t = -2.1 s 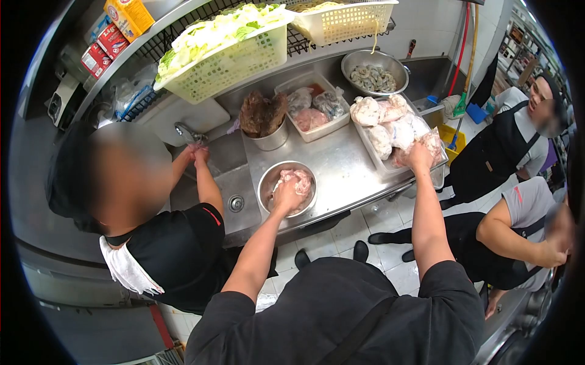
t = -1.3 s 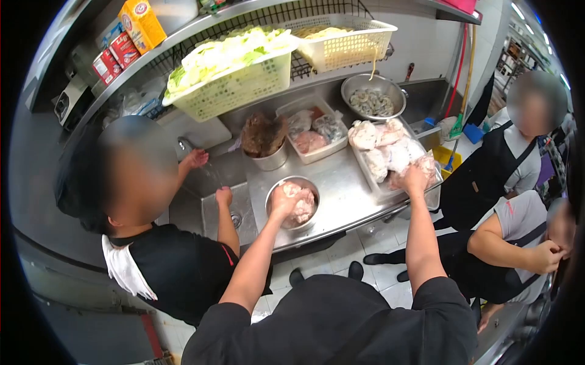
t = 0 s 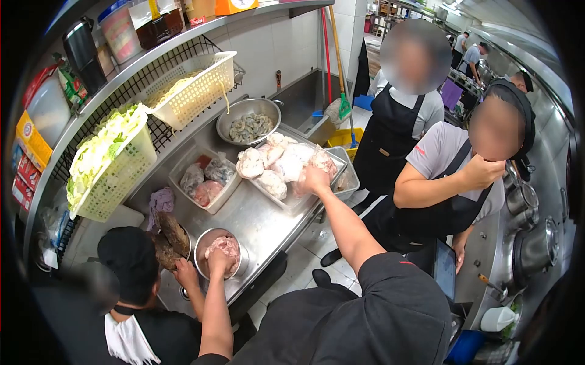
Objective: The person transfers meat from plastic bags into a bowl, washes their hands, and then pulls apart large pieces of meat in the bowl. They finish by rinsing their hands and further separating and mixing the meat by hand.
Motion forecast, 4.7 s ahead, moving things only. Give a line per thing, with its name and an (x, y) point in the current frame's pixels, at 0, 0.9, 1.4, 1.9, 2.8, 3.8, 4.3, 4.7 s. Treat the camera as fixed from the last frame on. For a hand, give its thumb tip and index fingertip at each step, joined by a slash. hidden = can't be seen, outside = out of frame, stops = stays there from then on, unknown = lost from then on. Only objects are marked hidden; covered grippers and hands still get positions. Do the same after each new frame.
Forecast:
plastic bag of pink meat: (306, 175) (272, 153) (280, 176) (251, 187) (211, 251) (213, 242) (206, 245) (203, 242)
left hand: (233, 260)/(223, 256) (233, 259)/(220, 252) (233, 259)/(221, 250) (219, 244)/(207, 237) (199, 248)/(201, 249) (196, 252)/(196, 247) (178, 238)/(184, 235) (184, 237)/(190, 236)
right hand: (303, 183)/(309, 175) (272, 144)/(275, 144) (284, 176)/(289, 170) (246, 179)/(247, 176) (210, 251)/(206, 239) (226, 217)/(221, 215) (208, 223)/(202, 221) (202, 213)/(198, 211)

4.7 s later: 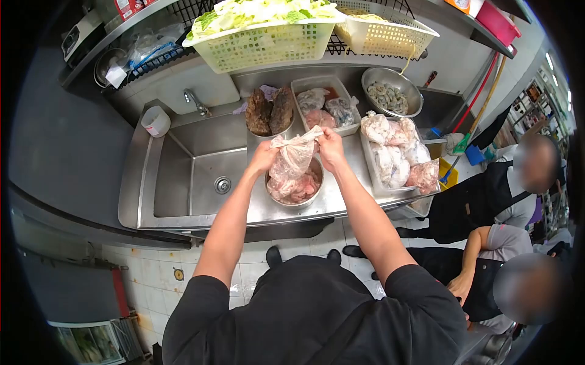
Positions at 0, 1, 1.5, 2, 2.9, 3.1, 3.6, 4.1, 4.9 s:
plastic bag of pink meat: (293, 159) (370, 148) (449, 163) hidden hidden hidden hidden hidden hidden
plastic bag of pink meat: (423, 175) (423, 175) (423, 175) (422, 175) (281, 154) (274, 158) (271, 146) (280, 149) (293, 152)
left hand: (280, 142)/(284, 145) (311, 167)/(312, 147) (309, 193)/(313, 166) (309, 195)/(309, 165) (282, 144)/(298, 144) (271, 145)/(284, 139) (278, 153)/(277, 132) (296, 148)/(292, 149) (297, 142)/(289, 143)
right hand: (314, 135)/(311, 131) (377, 149)/(377, 138) (451, 163)/(464, 164) (424, 169)/(434, 163) (295, 163)/(304, 156) (287, 155)/(286, 162) (275, 144)/(280, 142) (283, 163)/(282, 152) (308, 155)/(314, 151)

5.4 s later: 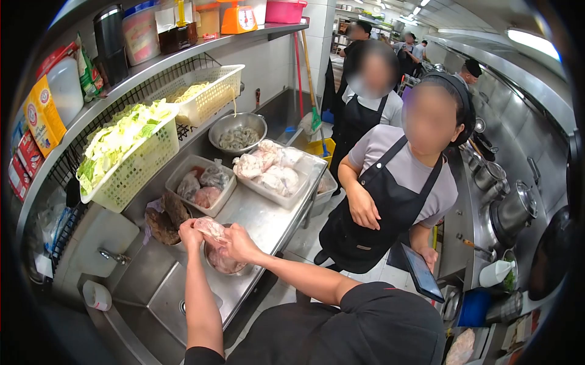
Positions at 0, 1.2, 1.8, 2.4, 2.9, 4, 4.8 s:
plastic bag of pink meat: (212, 234) (219, 222) (206, 224) (229, 248) (229, 236) (218, 211) (278, 149)
left hand: (198, 223)/(197, 220) (197, 214)/(201, 207) (194, 206)/(207, 206) (226, 230)/(226, 226) (212, 223)/(220, 226) (206, 218)/(210, 217) (248, 254)/(231, 231)
right hand: (225, 245)/(228, 239) (228, 204)/(223, 199) (219, 237)/(209, 217) (235, 253)/(225, 236) (232, 221)/(226, 221) (223, 194)/(213, 195) (290, 143)/(282, 136)

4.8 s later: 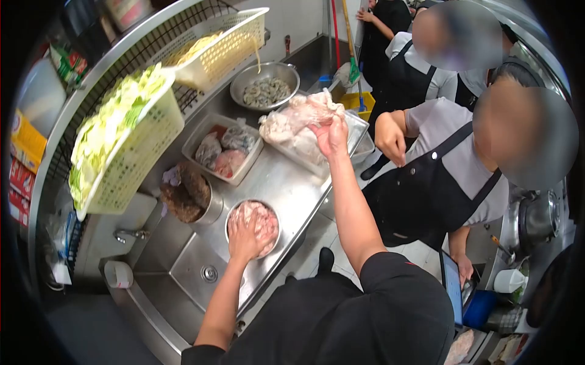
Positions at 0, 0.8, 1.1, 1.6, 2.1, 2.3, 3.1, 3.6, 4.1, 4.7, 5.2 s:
steel bowl of pink meat: (253, 229) (253, 229) (253, 229) (253, 229) (253, 229) (253, 229) (253, 229) (253, 229) (253, 229) (261, 210) (269, 173)
left hand: (274, 236)/(255, 210) (273, 231)/(254, 208) (264, 229)/(244, 210) (149, 245)/(146, 241) (139, 225)/(141, 222) (145, 231)/(149, 230) (145, 234)/(157, 232) (149, 238)/(159, 237) (163, 230)/(166, 228) (154, 235)/(154, 232) (152, 230)/(154, 231)
right hand: (330, 108)/(320, 98) (343, 98)/(340, 96) (273, 161)/(269, 150) (232, 235)/(231, 216) (182, 275)/(183, 272) (175, 271)/(177, 270) (145, 237)/(144, 235) (143, 237)/(145, 233) (166, 263)/(168, 254) (251, 232)/(253, 229) (230, 246)/(232, 245)

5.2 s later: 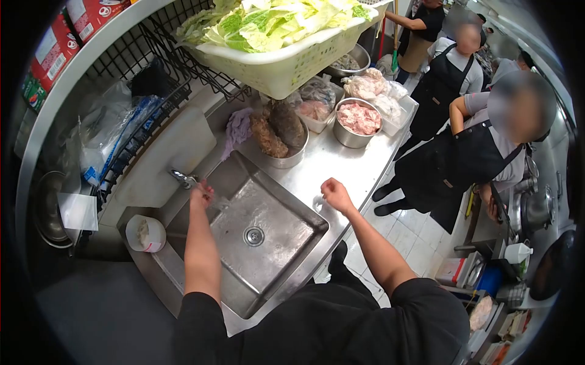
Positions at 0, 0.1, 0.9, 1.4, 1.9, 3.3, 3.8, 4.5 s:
steel pot holding dark meat: (284, 144) (284, 144) (292, 151) (325, 180) stops
knobbly brown meat slab: (268, 135) (268, 135) (275, 144) (308, 163) stops
large dark brown meat slab: (287, 124) (287, 124) (295, 130) (333, 156) (324, 154) (338, 165) stops
left hand: (201, 177)/(204, 179) (195, 172)/(198, 173) (276, 199)/(266, 196) (312, 171)/(293, 163) (310, 173)/(291, 163) (307, 172)/(295, 159) stops
right hand: (323, 186)/(322, 186) (317, 191)/(317, 191) (300, 157)/(300, 162) (345, 166)/(353, 161) (321, 155)/(329, 135) (338, 170)/(342, 154) (342, 157)/(334, 145) (341, 153)/(337, 155)

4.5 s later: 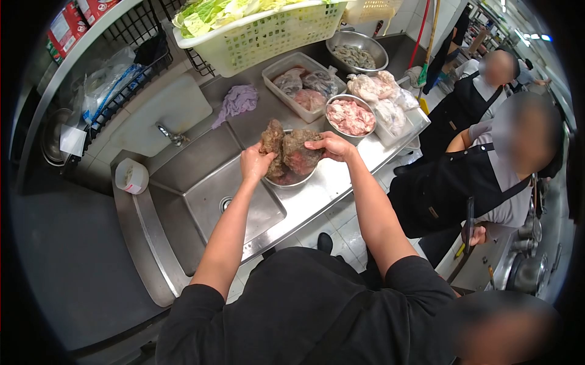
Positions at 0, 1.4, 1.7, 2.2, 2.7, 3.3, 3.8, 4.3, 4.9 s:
small brown meat scrap: hidden hidden hidden hidden (346, 151) (341, 152) (344, 159) stops
left hand: (273, 154)/(267, 142) (284, 162)/(266, 132) (292, 165)/(286, 144) (290, 158)/(283, 146) stops
right hand: (306, 144)/(306, 145) (298, 163)/(309, 148) (297, 160)/(303, 146) (309, 137)/(305, 133) (359, 138)/(340, 139) (348, 134)/(340, 147) (355, 149)/(340, 144) (354, 152)/(344, 144) (353, 152)/(345, 147)

